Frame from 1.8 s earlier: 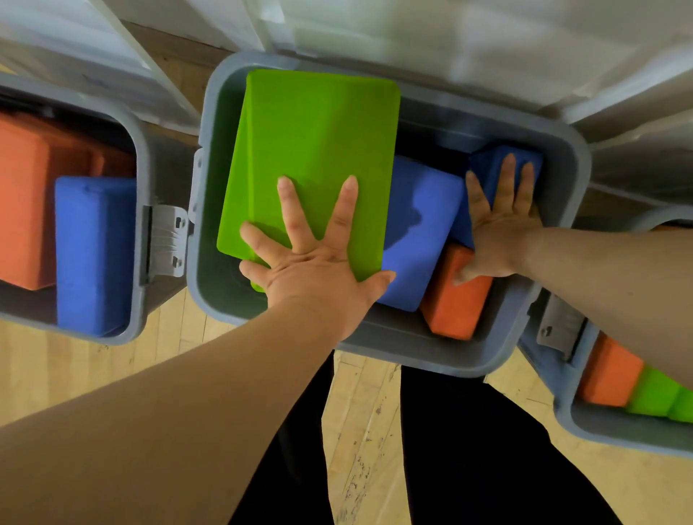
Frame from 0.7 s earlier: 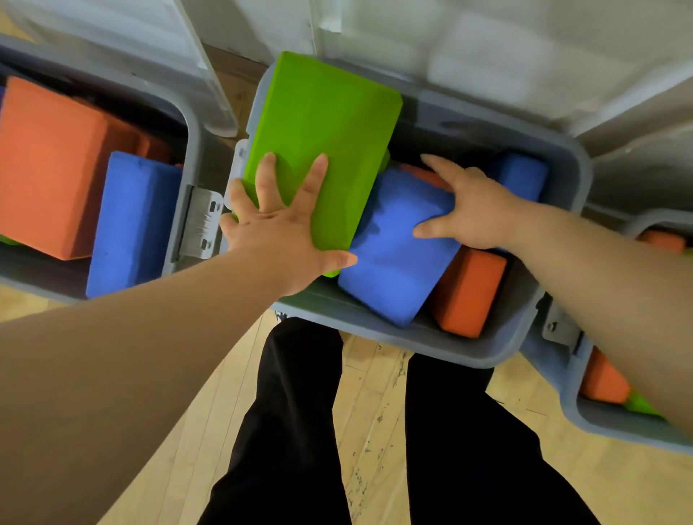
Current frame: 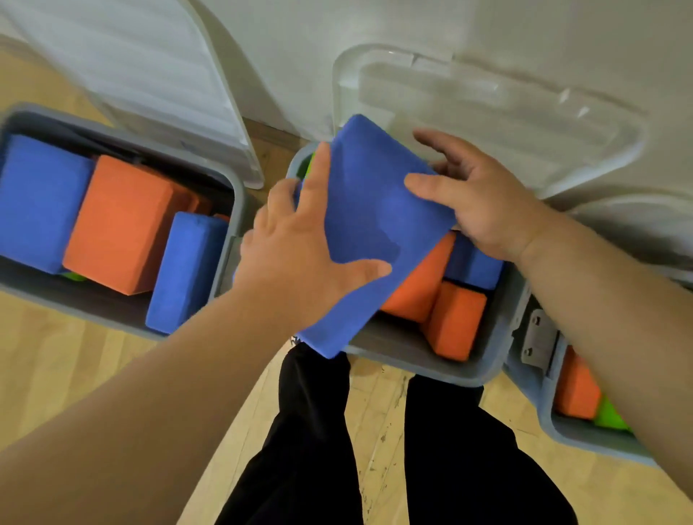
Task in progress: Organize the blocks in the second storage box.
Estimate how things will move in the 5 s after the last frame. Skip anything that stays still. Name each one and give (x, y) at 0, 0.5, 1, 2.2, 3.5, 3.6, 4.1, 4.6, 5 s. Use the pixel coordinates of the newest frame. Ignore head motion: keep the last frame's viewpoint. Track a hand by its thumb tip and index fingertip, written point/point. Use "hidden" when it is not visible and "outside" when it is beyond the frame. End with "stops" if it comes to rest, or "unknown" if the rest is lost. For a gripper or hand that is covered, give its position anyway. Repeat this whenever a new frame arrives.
blue foam block: (363, 227) (329, 215) (335, 215) (333, 242) (320, 275) (314, 276) (303, 270) stops
orange foam block: (420, 279) (420, 279) (404, 276) (413, 301) (427, 235) stops
left hand: (390, 263)/(324, 141) (370, 275)/(336, 184) (363, 271)/(331, 181) (372, 264)/(337, 178) (368, 267)/(365, 204) (360, 266)/(358, 203) (348, 261)/(344, 195) stops
right hand: (399, 185)/(409, 135) (430, 290)/(441, 259) (399, 267)/(406, 222) (410, 291)/(450, 252) (403, 273)/(419, 261) (390, 293)/(404, 275) (393, 292)/(429, 267) (383, 294)/(435, 274) (383, 301)/(429, 274)

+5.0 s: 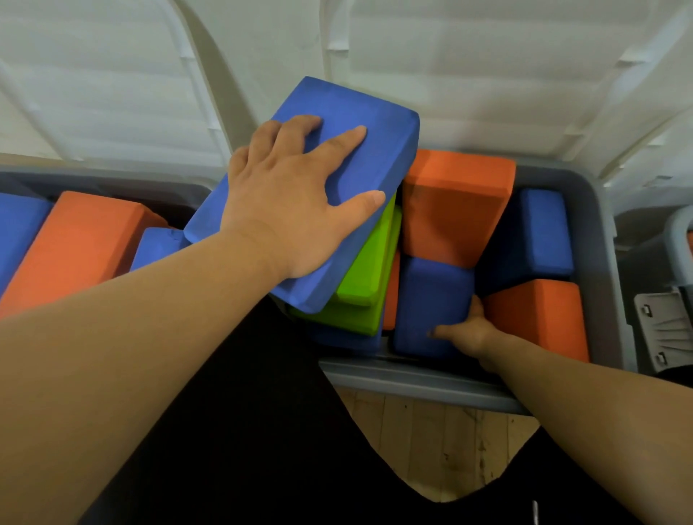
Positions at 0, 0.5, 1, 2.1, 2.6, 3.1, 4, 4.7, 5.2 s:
blue foam block: (311, 189) (310, 192) (307, 189) (314, 198) (309, 198) (305, 199) (303, 201) (305, 202) (313, 204)
orange foam block: (455, 206) (455, 206) (455, 206) (455, 206) (455, 206) (435, 232) (470, 175) (434, 316) (433, 311)
blue foam block: (433, 306) (434, 306) (433, 306) (458, 300) (468, 316) (487, 323) stops
left hand: (377, 190)/(355, 123) (376, 192)/(354, 125) (371, 189)/(350, 123) (393, 198)/(370, 129) (386, 198)/(363, 129) (378, 198)/(358, 130) (383, 196)/(361, 128) (369, 193)/(360, 132) (346, 194)/(315, 137)
right hand: (422, 331)/(468, 296) (434, 328)/(458, 301) (436, 339)/(457, 304) (442, 297)/(467, 247) (454, 300)/(477, 257) (447, 252)/(422, 204) (493, 116)/(532, 56) (424, 310)/(443, 269) (416, 245)/(461, 199)

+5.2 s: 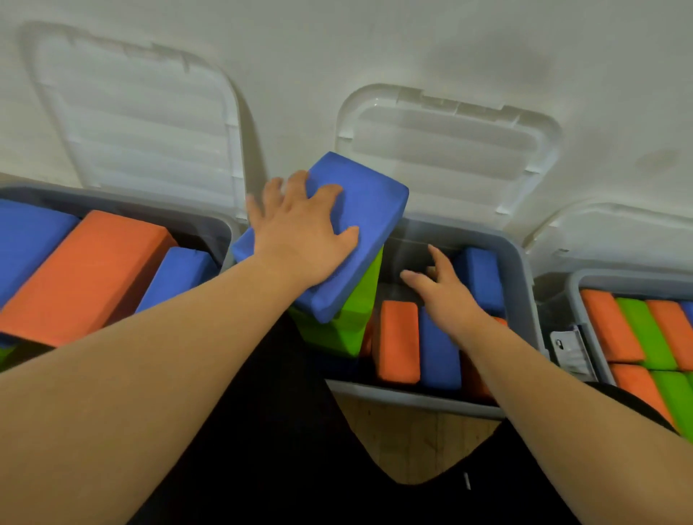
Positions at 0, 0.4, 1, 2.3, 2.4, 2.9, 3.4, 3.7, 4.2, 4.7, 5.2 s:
green foam block: (360, 294) (360, 294) (360, 294) (360, 294) (360, 294) (360, 294) (360, 294) (360, 294) (360, 294) (456, 256) (452, 275)
green foam block: (336, 333) (336, 333) hidden hidden hidden hidden hidden hidden hidden (356, 260) (360, 254)
blue foam block: (330, 233) (401, 207) (478, 293) (488, 226) (486, 233) (460, 245) (444, 264) (442, 272) stops
left hand: (356, 228)/(333, 190) (375, 235)/(343, 185) (382, 296)/(374, 249) (395, 287)/(386, 242) (395, 285)/(386, 241) (397, 292)/(385, 246) (398, 290)/(390, 237) (391, 295)/(384, 239) (383, 298)/(363, 240) (383, 300)/(361, 238) (374, 297)/(325, 228)
right hand: (397, 272)/(428, 245) (404, 240)/(441, 174) (469, 332)/(485, 248) (479, 240)/(499, 207) (475, 250)/(493, 216) (445, 239)/(459, 214) (427, 272)/(442, 251) (422, 274)/(439, 252) (394, 274)/(402, 252) (484, 269)/(499, 239) (450, 282)/(491, 257)

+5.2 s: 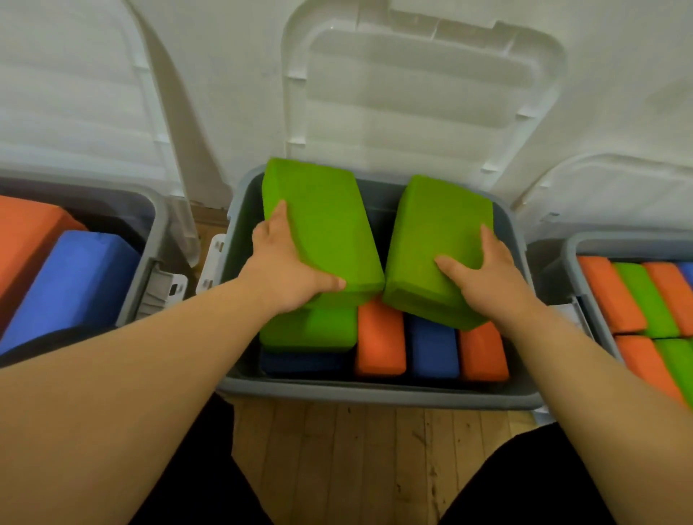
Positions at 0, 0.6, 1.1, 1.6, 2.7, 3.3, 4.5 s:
green foam block: (439, 249) (435, 252) (478, 239) (483, 237) (465, 214) (465, 216) (462, 224)
green foam block: (323, 229) (369, 217) (406, 242) (414, 216) (386, 226) (381, 242) (381, 242)
green foam block: (309, 323) (309, 323) (309, 323) (309, 323) (309, 323) (309, 323) (339, 240)
left hand: (343, 282)/(278, 200) (393, 249)/(358, 190) (445, 240)/(410, 196) (435, 241)/(395, 138) (402, 213)/(384, 182) (384, 254)/(370, 211) (370, 289)/(331, 252)
right hand: (435, 257)/(480, 225) (436, 286)/(489, 245) (462, 301)/(484, 233) (468, 288)/(502, 216) (443, 275)/(478, 196) (441, 272)/(480, 199) (440, 294)/(479, 212)

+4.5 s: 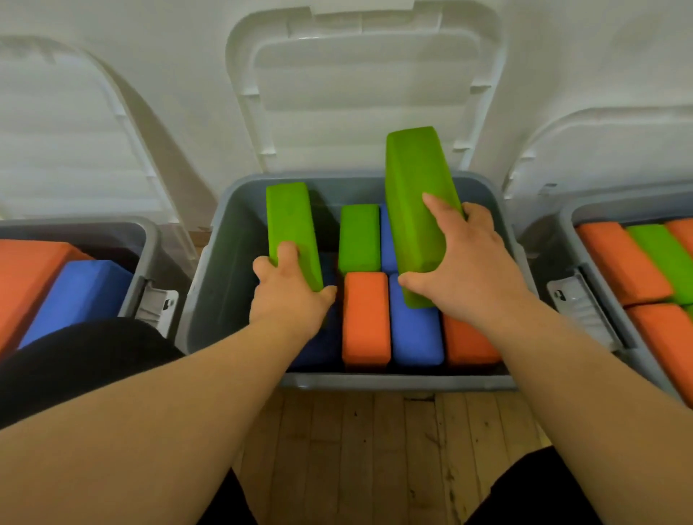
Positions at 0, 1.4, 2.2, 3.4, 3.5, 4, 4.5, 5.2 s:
green foam block: (420, 206) (425, 295) stops
green foam block: (293, 238) (432, 204) stops
blue foam block: (319, 330) (319, 330) (307, 301) (145, 195) (144, 195) (144, 189) (137, 186) (190, 256)
orange foam block: hidden (330, 243) hidden (310, 305) (292, 300) (296, 291) (300, 327) (325, 318)
left hand: (339, 284)/(297, 253) (302, 274)/(266, 236) (299, 345)/(266, 301) (187, 231)/(134, 185) (181, 224)/(129, 183) (181, 217)/(132, 182) (177, 212)/(132, 178) (222, 244)/(217, 214)
right hand: (401, 278)/(429, 190) (357, 264)/(356, 198) (331, 355)/(333, 309) (290, 338)/(341, 301) (277, 330)/(326, 296) (285, 307)/(318, 263) (278, 284)/(299, 254) (297, 303)/(301, 259)

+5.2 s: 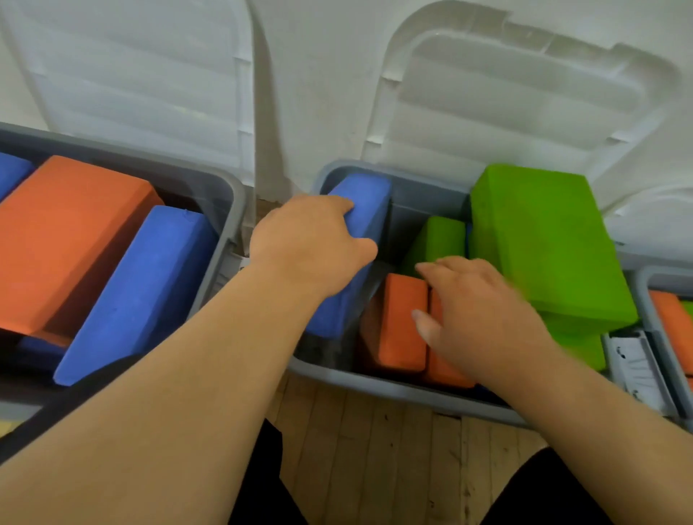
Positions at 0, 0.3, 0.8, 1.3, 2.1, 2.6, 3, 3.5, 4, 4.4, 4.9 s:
green foam block: (568, 344) (568, 344) (568, 344) (568, 344) (568, 344) (559, 298) (558, 290) (585, 279) (560, 239) (555, 231) (562, 210)
green foam block: (550, 244) (550, 244) (550, 244) (550, 244) (500, 193) (425, 217) (435, 208) (427, 210) (405, 224) (395, 239) hidden
blue foam block: (349, 249) (369, 332) (366, 316) (370, 329) (398, 329) stops
left hand: (362, 238)/(349, 202) (422, 278)/(366, 220) (385, 305)/(363, 261) (397, 301)/(365, 252) (551, 226)/(490, 153) (491, 216)/(434, 144) (495, 233)/(475, 131) (478, 225)/(447, 162) (426, 234)/(413, 194) (410, 262)/(393, 226) (517, 245)/(419, 199)
right hand: (418, 315)/(423, 270) (468, 290)/(484, 236) (493, 280)/(516, 221) (495, 277)/(514, 221) (562, 262)/(571, 230) (499, 315)/(565, 262) (507, 311)/(570, 253) (554, 299)/(595, 231) (506, 288)/(542, 214) (503, 281)/(539, 211) (512, 257)/(535, 210)

